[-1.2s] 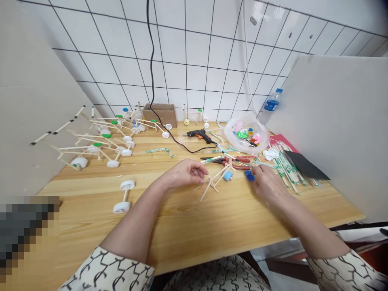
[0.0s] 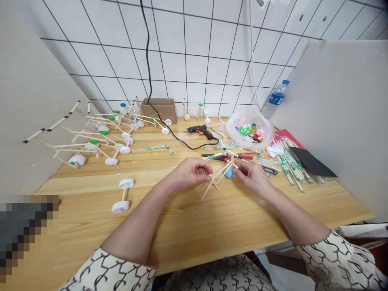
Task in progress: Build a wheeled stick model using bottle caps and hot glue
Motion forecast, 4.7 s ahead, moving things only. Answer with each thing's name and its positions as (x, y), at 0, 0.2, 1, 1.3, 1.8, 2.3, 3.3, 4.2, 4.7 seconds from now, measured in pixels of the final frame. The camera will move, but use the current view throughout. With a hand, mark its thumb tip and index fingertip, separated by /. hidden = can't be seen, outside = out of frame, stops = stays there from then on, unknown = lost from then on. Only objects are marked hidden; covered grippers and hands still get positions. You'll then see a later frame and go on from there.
stick frame with light blue wheel: (219, 173) (220, 172) (213, 174) (207, 168) (205, 161) (203, 161) (203, 165) stops
chopsticks in green and white wrapper: (212, 156) (212, 156) (206, 158) (202, 154) hidden hidden (209, 147) stops
left hand: (213, 180)/(213, 177) (214, 181)/(214, 177) (194, 167)/(198, 168) (194, 159)/(198, 162) (196, 147)/(199, 151) (197, 146)/(199, 148) (200, 192)/(196, 196) (196, 191)/(194, 195) (197, 194)/(195, 196)
right hand: (233, 169)/(235, 175) (233, 169)/(234, 174) (219, 163)/(221, 168) (212, 158)/(211, 161) (207, 152)/(205, 154) (206, 153)/(205, 155) (208, 191)/(211, 195) stops

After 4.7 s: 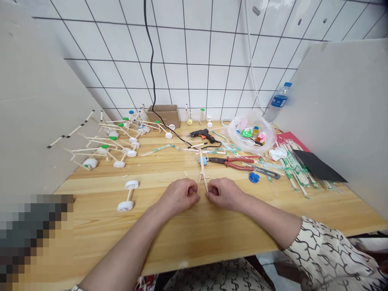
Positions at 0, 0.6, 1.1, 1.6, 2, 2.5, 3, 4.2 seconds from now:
stick axle with two white cap wheels: (129, 195) (129, 195) (153, 202) (208, 204) (203, 209) (203, 207) (203, 200) (205, 197)
left hand: (196, 197)/(194, 198) (127, 192)/(137, 188) (154, 200)/(157, 207) (205, 204)/(204, 208) (197, 208)/(197, 202) (191, 213)/(197, 209) (194, 208)/(194, 202) (195, 204)/(197, 197)
right hand: (209, 195)/(211, 197) (211, 195)/(211, 196) (211, 194)/(212, 196) (216, 205)/(219, 199) (209, 192)/(212, 192) (207, 192)/(210, 195) (206, 189)/(210, 193) (210, 190)/(213, 194)

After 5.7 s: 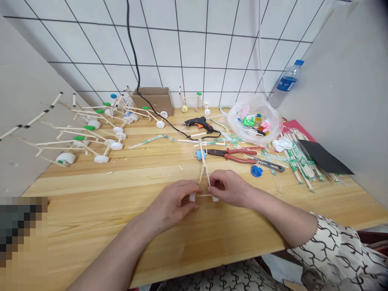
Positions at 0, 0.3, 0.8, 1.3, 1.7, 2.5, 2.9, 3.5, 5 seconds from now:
right hand: (210, 189)/(213, 192) (214, 200)/(212, 193) (213, 193)/(210, 191) (212, 185)/(212, 191) (212, 186)/(212, 192) (213, 187)/(212, 192) stops

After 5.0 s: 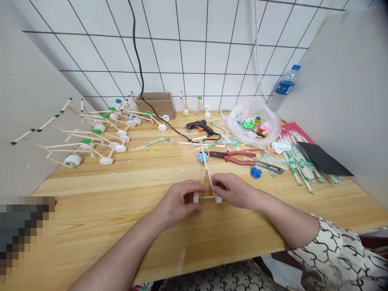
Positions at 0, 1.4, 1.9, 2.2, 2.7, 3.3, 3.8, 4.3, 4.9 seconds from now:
left hand: (202, 207)/(206, 196) (203, 206)/(207, 195) (204, 203)/(207, 193) (204, 199)/(209, 189) stops

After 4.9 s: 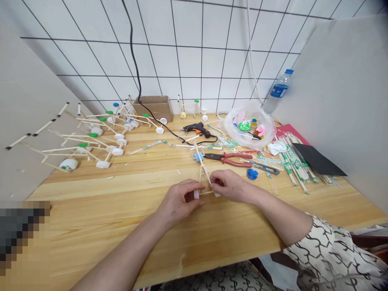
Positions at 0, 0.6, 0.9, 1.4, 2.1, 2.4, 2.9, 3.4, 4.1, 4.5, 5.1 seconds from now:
right hand: (214, 186)/(214, 190) (221, 197)/(217, 188) (222, 193)/(217, 190) (218, 192)/(214, 186) (209, 183)/(212, 186) stops

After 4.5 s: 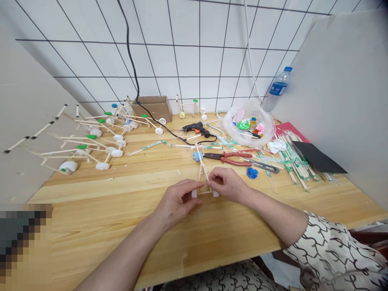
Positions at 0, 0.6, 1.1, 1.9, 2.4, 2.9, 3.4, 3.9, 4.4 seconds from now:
right hand: (209, 184)/(212, 186) (210, 182)/(212, 185) (210, 181)/(212, 184) (210, 180)/(212, 183) (209, 180)/(212, 183) (210, 180)/(212, 183) (209, 181)/(211, 183) (218, 168)/(219, 170) (229, 161)/(230, 157)

